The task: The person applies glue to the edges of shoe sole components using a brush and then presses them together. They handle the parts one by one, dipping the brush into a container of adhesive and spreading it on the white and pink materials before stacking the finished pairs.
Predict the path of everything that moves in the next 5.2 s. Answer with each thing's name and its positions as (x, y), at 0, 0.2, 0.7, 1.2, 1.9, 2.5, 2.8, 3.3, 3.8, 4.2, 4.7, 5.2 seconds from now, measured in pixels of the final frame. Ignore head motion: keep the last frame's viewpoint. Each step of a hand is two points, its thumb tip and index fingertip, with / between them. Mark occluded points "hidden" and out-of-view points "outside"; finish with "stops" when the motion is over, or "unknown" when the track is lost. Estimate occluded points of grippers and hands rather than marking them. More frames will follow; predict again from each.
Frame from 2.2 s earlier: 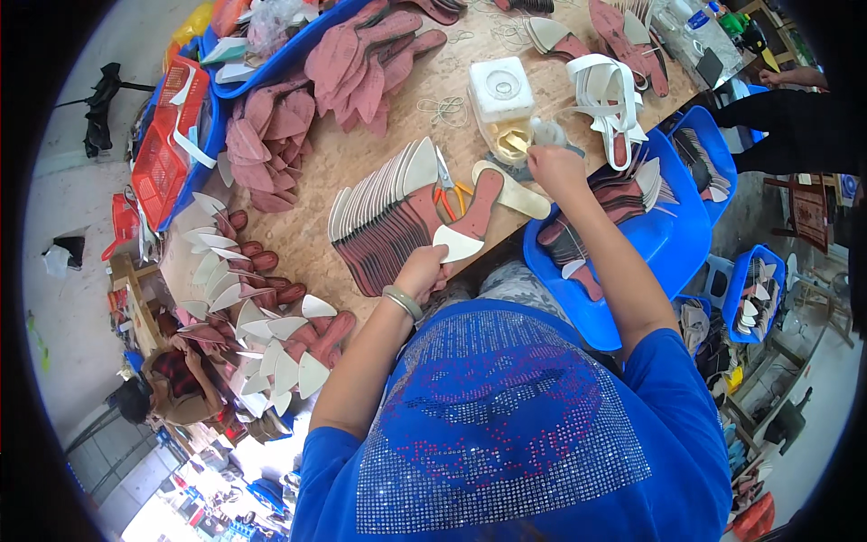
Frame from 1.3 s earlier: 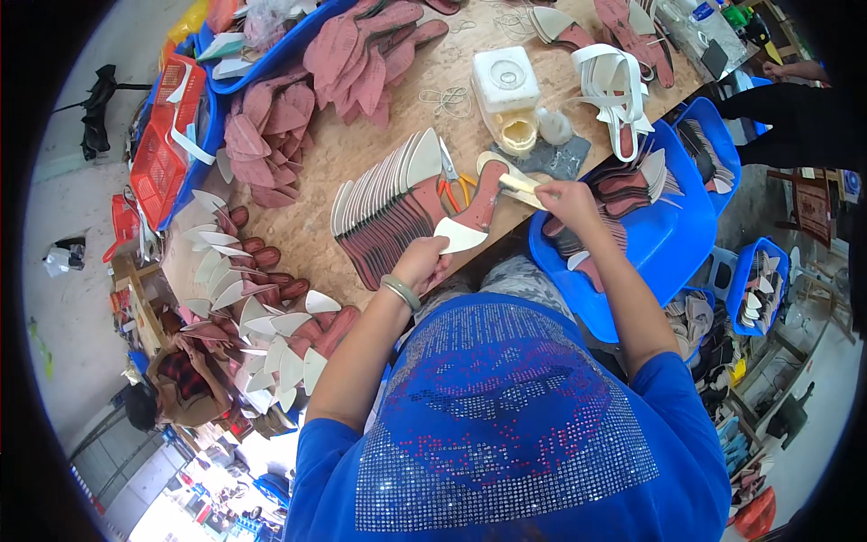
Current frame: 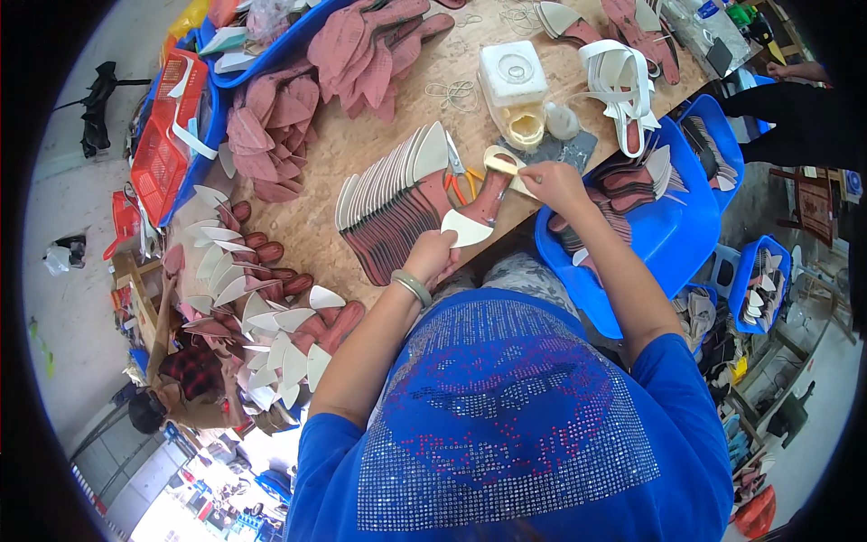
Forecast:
glue brush: (507, 165) (522, 158) (496, 234) (455, 185) (495, 169) (530, 171) (545, 137) (531, 127) (537, 132) (534, 131) (537, 138) (500, 210)
pink insole with white toe: (481, 207) (481, 206) (474, 207) (357, 159) (265, 158) hidden hidden hidden hidden hidden hidden hidden
pink insole with white toe: (435, 183) (435, 183) (435, 183) (435, 183) (435, 183) (435, 183) (450, 204) (474, 234) (451, 194) (490, 212) (476, 215) (463, 218)
left hand: (456, 237)/(458, 249) (454, 233)/(457, 244) (448, 237)/(456, 253) (352, 214)/(363, 225) (297, 180)/(279, 171) (447, 143)/(437, 133) (456, 145)/(447, 156) (457, 205)/(456, 206) (450, 240)/(454, 224) (471, 258)/(477, 251) (461, 243)/(468, 243) (450, 244)/(458, 242)
right hand: (526, 176)/(524, 172) (540, 170)/(538, 166) (527, 239)/(521, 237) (490, 200)/(482, 195) (531, 188)/(522, 180) (560, 191)/(554, 186) (562, 152)/(563, 147) (547, 138)/(548, 138) (553, 144)/(553, 143) (549, 144)/(548, 141) (553, 151)/(552, 151) (533, 223)/(527, 216)

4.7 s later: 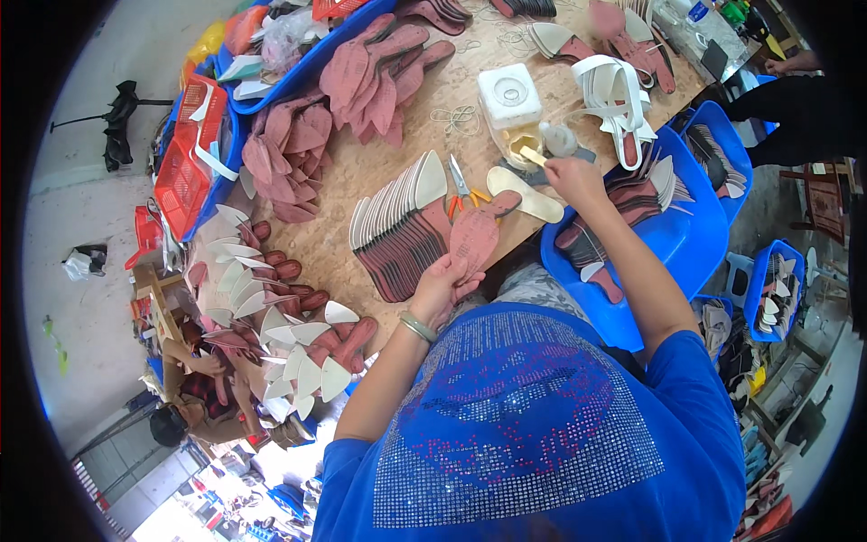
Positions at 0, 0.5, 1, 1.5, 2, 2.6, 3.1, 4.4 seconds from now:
glue brush: (535, 157) (500, 228) (527, 201) (478, 236) (519, 197) (530, 191) (532, 156) (488, 221)
pink insole with white toe: (477, 233) (466, 237) (462, 234) (472, 237) (465, 235) (460, 220) (479, 226) (477, 232)
left hand: (465, 260)/(471, 260) (454, 262)/(463, 260) (445, 258)/(452, 256) (453, 259)/(454, 254) (448, 258)/(444, 250) (461, 258)/(438, 247) (457, 259)/(461, 272) (457, 261)/(454, 275)
right hand: (551, 169)/(551, 169) (531, 239)/(527, 233) (544, 212)/(545, 208) (504, 245)/(501, 238) (537, 203)/(536, 201) (552, 197)/(549, 198) (546, 171)/(549, 172) (506, 223)/(506, 221)

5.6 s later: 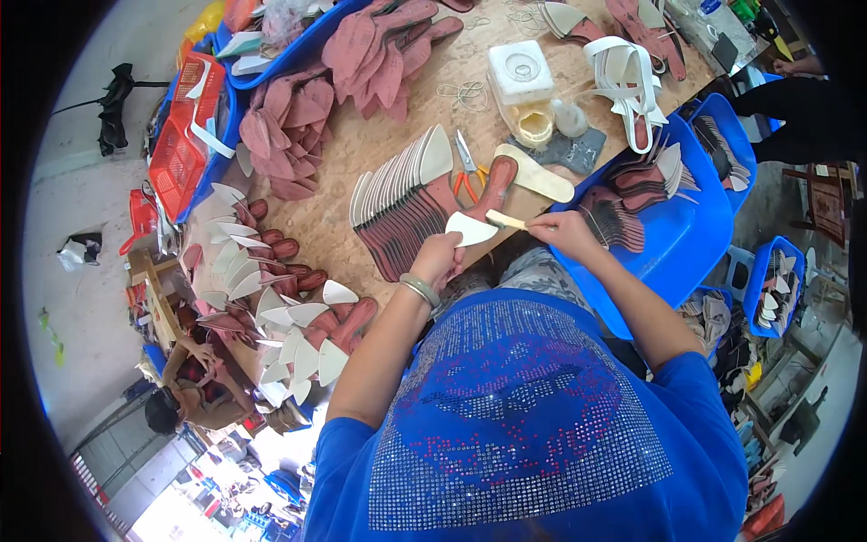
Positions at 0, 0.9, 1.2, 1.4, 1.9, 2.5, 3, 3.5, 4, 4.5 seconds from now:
glue brush: (511, 221) (464, 219) (504, 174) (523, 161) (503, 141) (426, 196) (460, 154) (512, 154) (563, 178) (541, 127)
pink insole with white toe: (484, 206) (487, 207) (484, 210) (484, 208) (448, 195) (324, 169) (251, 146) hidden hidden hidden
left hand: (461, 235)/(460, 250) (467, 241)/(466, 254) (464, 240)/(463, 253) (460, 242)/(462, 255) (424, 237)/(434, 249) (333, 217)/(341, 223) (260, 173)/(247, 148) (404, 170)/(395, 157) (442, 144)/(438, 130) (411, 158)/(403, 150)
right hand: (537, 223)/(536, 217) (492, 225)/(488, 221) (525, 191)/(523, 185) (542, 180)/(540, 172) (531, 167)/(527, 156) (461, 195)/(451, 196) (496, 167)/(485, 164) (541, 169)/(530, 164) (585, 196)/(578, 192) (556, 138)/(559, 142)

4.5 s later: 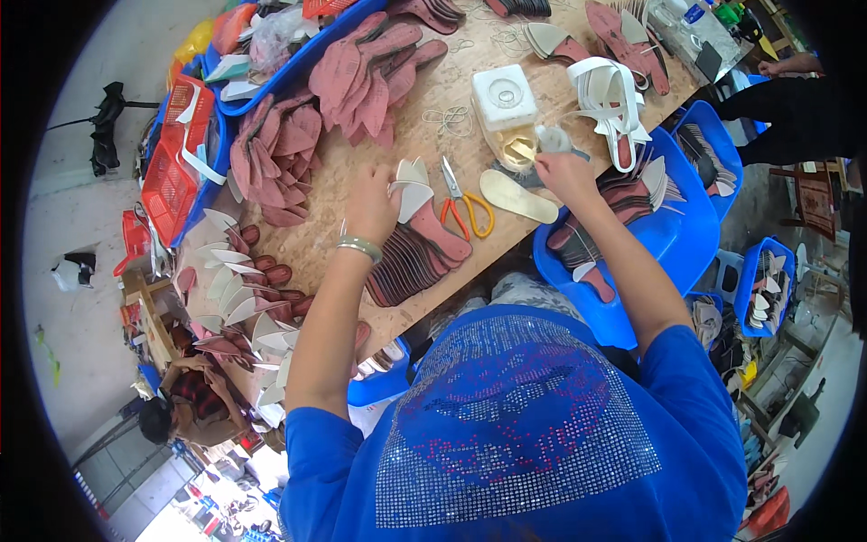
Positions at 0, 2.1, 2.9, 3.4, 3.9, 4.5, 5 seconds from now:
glue brush: (526, 152) (482, 227) (514, 181) (503, 237) (523, 153) (526, 203) (507, 216)
pink insole with white toe: (428, 222) (475, 233) (474, 227) (475, 223) (466, 220) (459, 237) (454, 237)
left hand: (398, 189)/(390, 181) (460, 260)/(463, 263) (454, 250)/(445, 238) (463, 266)/(454, 241) (448, 243)/(453, 247) (446, 260)/(452, 261) (440, 262)/(447, 263)
right hand: (540, 163)/(543, 165) (504, 235)/(501, 232) (531, 191)/(531, 188) (534, 237)/(529, 241) (536, 165)/(535, 160) (545, 221)/(542, 217) (525, 232)/(526, 222)

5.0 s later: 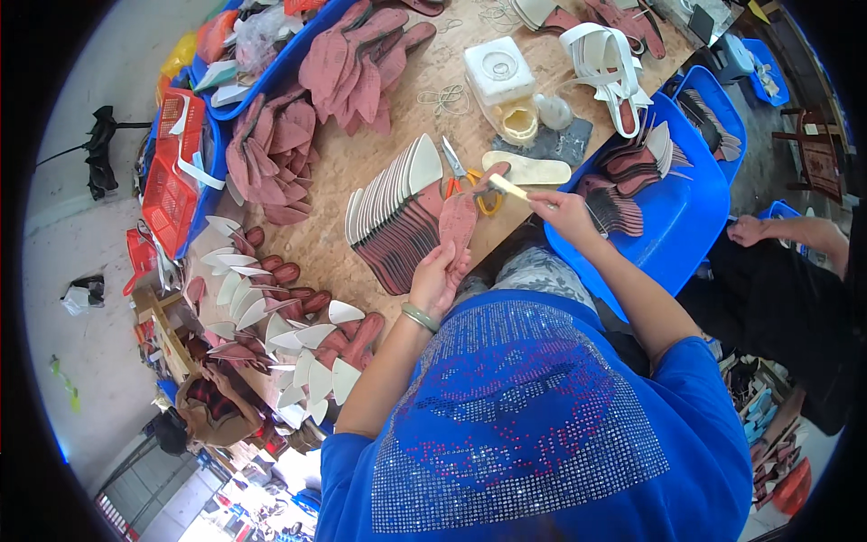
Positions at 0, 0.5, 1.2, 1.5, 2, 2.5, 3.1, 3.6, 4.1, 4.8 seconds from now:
glue brush: (513, 190) (502, 168) (498, 177) (526, 181) (500, 233) (481, 155) (507, 162) (531, 163) (541, 145) (531, 129)
pink insole with white toe: (461, 217) (466, 218) (462, 219) (464, 212) (457, 218) (288, 185) (256, 175) hidden hidden hidden
pink insole with white toe: (428, 191) (428, 191) (428, 191) (428, 191) (428, 191) (428, 191) (428, 191) (428, 191) (446, 202) (492, 215)
left hand: (449, 243)/(456, 244) (450, 242)/(452, 237) (448, 242)/(450, 241) (450, 234)/(455, 235) (443, 241)/(450, 241) (290, 217)/(297, 213) (310, 176)/(312, 176) (430, 152)/(418, 139) (437, 162)/(428, 155) (459, 235)/(469, 233)
right hand: (534, 205)/(533, 195) (520, 183)/(519, 176) (520, 187)/(519, 183) (540, 198)/(540, 191) (539, 239)/(533, 230) (523, 171)/(509, 164) (545, 188)/(533, 178) (564, 185)/(553, 178) (566, 162)/(563, 153) (549, 145)/(552, 144)

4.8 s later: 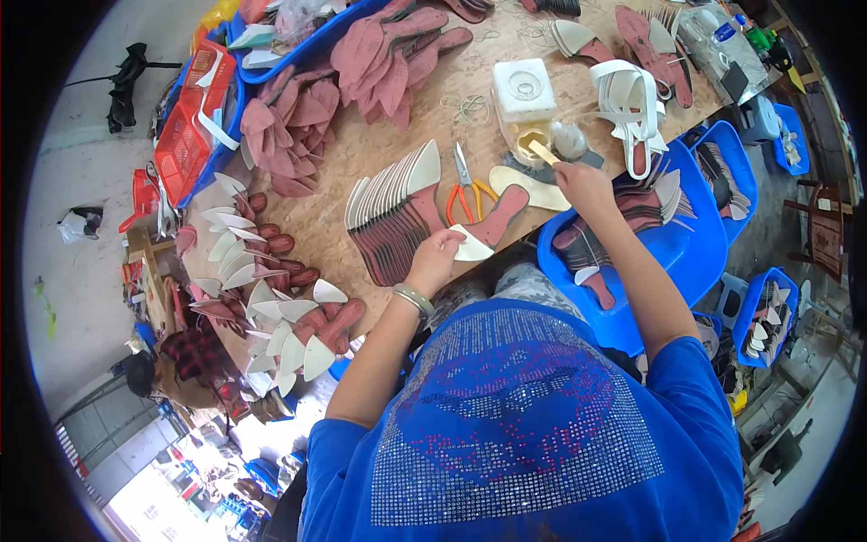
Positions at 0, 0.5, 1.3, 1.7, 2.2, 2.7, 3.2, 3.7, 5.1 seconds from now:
glue brush: (545, 153) (515, 250) (516, 199) (464, 226) (532, 190) (505, 249) (540, 155) (537, 148) (513, 179)
pink insole with white toe: (489, 228) (485, 228) (481, 228) (484, 224) (481, 223) (486, 222) (494, 226) (474, 214) (473, 217)
left hand: (453, 241)/(464, 240) (451, 242)/(461, 236) (450, 239)/(448, 242) (450, 239)/(448, 240) (447, 234)/(453, 236) (447, 224)/(454, 219) (478, 262)/(477, 244) (454, 230)/(459, 235) (456, 236)/(457, 233)
right hand: (559, 172)/(561, 171) (540, 264)/(537, 256) (535, 213)/(533, 210) (489, 242)/(486, 239) (550, 209)/(548, 203) (530, 263)/(524, 258) (556, 171)/(556, 170) (547, 159)/(550, 162) (530, 195)/(531, 188)

